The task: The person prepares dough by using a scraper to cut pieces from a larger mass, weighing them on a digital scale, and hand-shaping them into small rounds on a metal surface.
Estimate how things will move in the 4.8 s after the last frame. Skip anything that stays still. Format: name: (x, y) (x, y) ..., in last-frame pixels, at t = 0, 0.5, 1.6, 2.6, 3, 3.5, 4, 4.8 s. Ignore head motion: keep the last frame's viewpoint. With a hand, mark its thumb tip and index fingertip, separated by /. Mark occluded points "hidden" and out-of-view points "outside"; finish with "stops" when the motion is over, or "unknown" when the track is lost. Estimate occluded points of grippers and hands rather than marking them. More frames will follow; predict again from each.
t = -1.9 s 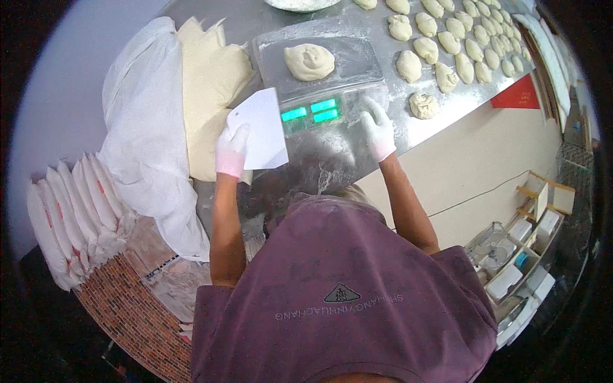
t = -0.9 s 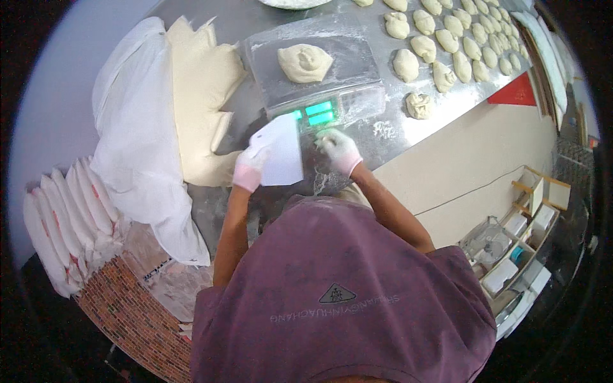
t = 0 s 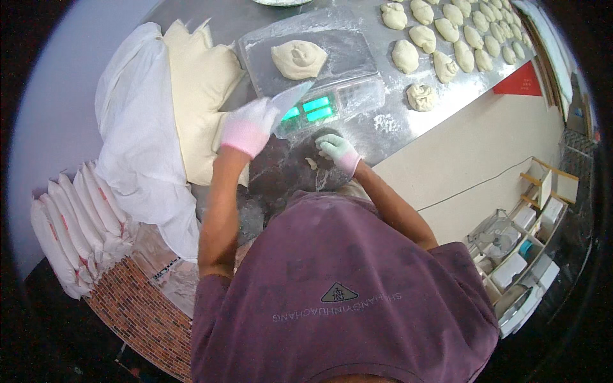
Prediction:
white plastic dough scraper: (287, 101) (298, 83) (261, 111) (329, 63) (261, 108) (259, 155) (265, 174) (282, 161)
round dough piece: (299, 58) (299, 58) (299, 58) (389, 84) (391, 22) (376, 29) (382, 5) (382, 5)
left hand: (260, 112)/(256, 107) (291, 58)/(284, 59) (233, 111)/(234, 108) (296, 71)/(298, 65) (229, 112)/(231, 105) (225, 161)/(225, 154) (246, 186)/(237, 174) (253, 172)/(254, 166)
right hand: (309, 147)/(303, 145) (324, 116)/(317, 116) (312, 144)/(307, 139) (392, 77)/(378, 72) (383, 19)/(378, 16) (363, 33)/(372, 31) (366, 12)/(370, 2) (336, 52)/(333, 45)

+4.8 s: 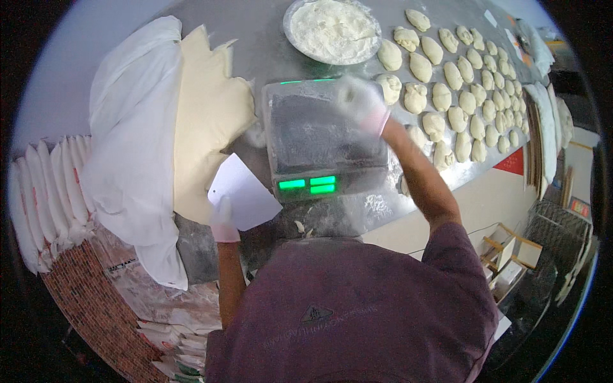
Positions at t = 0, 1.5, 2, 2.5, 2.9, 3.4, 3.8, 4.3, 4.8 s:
white plastic dough scraper: (243, 191) (220, 192) (225, 191) (215, 161) (261, 174) (224, 178) (223, 181) (215, 174) (220, 163)
creased dough piece: hidden hidden hidden (230, 180) (259, 179) (324, 154) (278, 121) (288, 126) (288, 126)
thin dough trimmings: (303, 229) (331, 190) (333, 180) hidden hidden hidden hidden hidden hidden
left hand: (212, 197)/(214, 190) (193, 184)/(199, 180) (197, 184)/(203, 180) (195, 155)/(194, 150) (240, 167)/(237, 166) (192, 175)/(197, 169) (194, 182)/(197, 175) (188, 173)/(189, 171) (199, 162)/(197, 156)
right hand: (323, 99)/(323, 90) (330, 176)/(330, 171) (333, 165)/(333, 161) (257, 166)/(256, 160) (255, 178)/(264, 162) (339, 113)/(349, 93) (292, 100)/(300, 81) (333, 160)/(335, 151) (312, 159)/(313, 148)

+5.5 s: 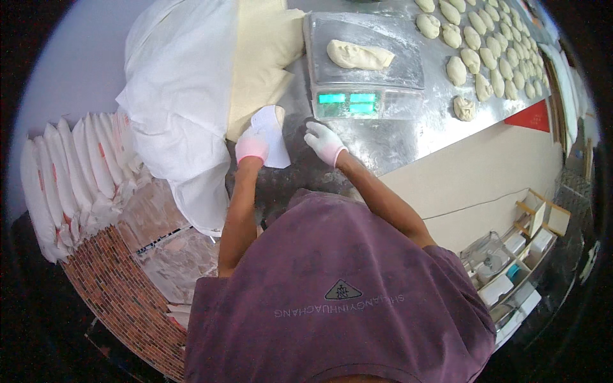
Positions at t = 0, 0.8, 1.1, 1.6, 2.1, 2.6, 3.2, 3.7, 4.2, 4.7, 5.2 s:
white plastic dough scraper: (270, 137) (291, 142) (274, 143) (303, 112) (294, 73) (270, 85) (239, 121) (299, 105) (272, 147) (271, 126) (259, 133)
creased dough piece: (359, 56) (359, 56) (359, 56) (359, 56) (339, 63) (424, 63) (425, 52) stops
round dough piece: hidden hidden hidden hidden hidden hidden hidden (280, 136) (288, 137) (379, 56) (339, 47)
left hand: (247, 130)/(243, 134) (263, 138)/(264, 132) (249, 138)/(250, 133) (277, 104)/(275, 101) (262, 68)/(268, 63) (241, 85)/(239, 77) (216, 124)/(213, 120) (282, 104)/(277, 105) (256, 143)/(256, 139) (241, 121)/(245, 120) (231, 129)/(232, 125)
right hand: (293, 138)/(295, 127) (360, 72)/(358, 59) (390, 106)/(396, 93) (386, 105)/(393, 92) (354, 73)/(368, 62) (413, 59)/(416, 51) (315, 110)/(310, 98) (281, 137)/(289, 124) (289, 149)/(296, 122) (356, 63)/(363, 46) (367, 94)/(376, 79)

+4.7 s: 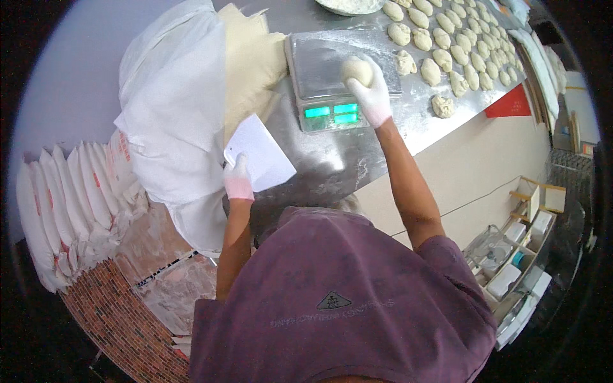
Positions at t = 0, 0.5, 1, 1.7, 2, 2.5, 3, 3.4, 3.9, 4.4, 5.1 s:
white plastic dough scraper: (260, 154) (248, 162) (260, 126) (321, 110) (232, 133) (200, 160) (254, 152) (228, 135) (254, 87) (233, 72) (308, 50)
digital scale: (343, 79) (343, 79) (343, 79) (343, 79) (343, 79) (343, 79) (348, 75) (355, 128) (345, 114) stops
round dough piece: (356, 72) (318, 67) (318, 67) (387, 104) (390, 110) (413, 105) stops
large dough chunk: hidden hidden hidden hidden hidden hidden hidden hidden (279, 100) (293, 89) (331, 57)
left hand: (229, 151)/(233, 150) (221, 160)/(221, 157) (239, 122)/(237, 119) (294, 106)/(294, 102) (203, 126)/(209, 125) (179, 163)/(183, 158) (235, 158)/(233, 153) (208, 137)/(206, 136) (242, 73)/(237, 74) (228, 76)/(221, 73) (281, 57)/(279, 46)
right hand: (336, 83)/(341, 65) (350, 112)/(358, 97) (335, 145)/(335, 132) (371, 104)/(379, 92) (390, 112)/(399, 104) (333, 104)/(334, 87) (319, 47)/(329, 41) (335, 92)/(343, 84) (295, 85)/(303, 73) (305, 100)/(312, 87) (330, 55)/(321, 53)

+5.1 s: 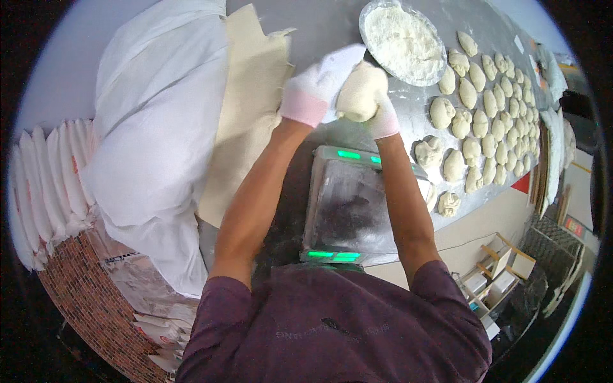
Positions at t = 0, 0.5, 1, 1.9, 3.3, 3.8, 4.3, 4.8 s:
white plastic dough scraper: (337, 77) (169, 212) (233, 201) (249, 196) (215, 223) (231, 206) (299, 197) (288, 158)
digital scale: (360, 206) (360, 206) (367, 153) (341, 212) (341, 212) (341, 212) (346, 188) (339, 161)
metal bowl of flour: (402, 42) (402, 42) (402, 42) (402, 42) (166, 47) (133, 127) stops
large dough chunk: (360, 93) (284, 191) (238, 249) stops
left hand: (305, 75)/(307, 60) (137, 223)/(138, 213) (201, 204)/(198, 194) (215, 190)/(220, 182) (187, 234)/(191, 224) (200, 209)/(205, 198) (270, 186)/(275, 180) (253, 149)/(256, 146)
right hand: (358, 85)/(348, 77) (282, 149)/(273, 119) (405, 137)/(417, 126) (368, 86)/(374, 79) (211, 55)/(211, 51) (303, 84)/(300, 77) (396, 191)/(395, 184) (368, 162)/(369, 154)

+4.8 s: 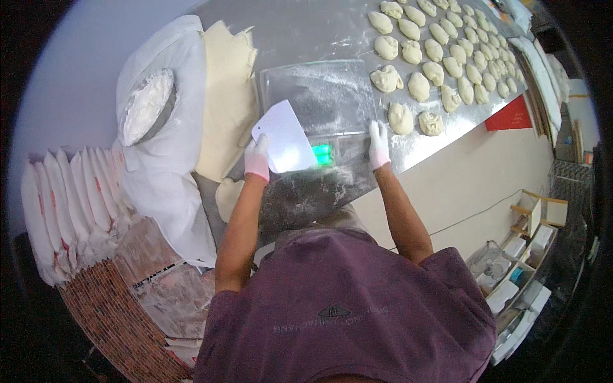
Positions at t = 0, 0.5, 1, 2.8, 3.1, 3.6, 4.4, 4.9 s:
white plastic dough scraper: (284, 138) (225, 179) (265, 167) (251, 201) (254, 211) (252, 208) (260, 189) (255, 199)
large dough chunk: (228, 198) (228, 198) (240, 200) (226, 206) stops
small dough scrap: hidden hidden hidden hidden (270, 195) (270, 195) (338, 109) (314, 94)
left hand: (250, 134)/(255, 133) (199, 178)/(201, 174) (252, 166)/(246, 167) (221, 203)/(223, 198) (228, 211)/(228, 205) (230, 208)/(228, 204) (232, 195)/(235, 189) (227, 200)/(229, 195)
right hand: (361, 127)/(362, 123) (320, 156)/(315, 146) (270, 191)/(272, 182) (314, 102)/(312, 79) (306, 187)/(302, 178) (291, 196)/(288, 187) (327, 115)/(323, 107) (343, 139)/(346, 121)

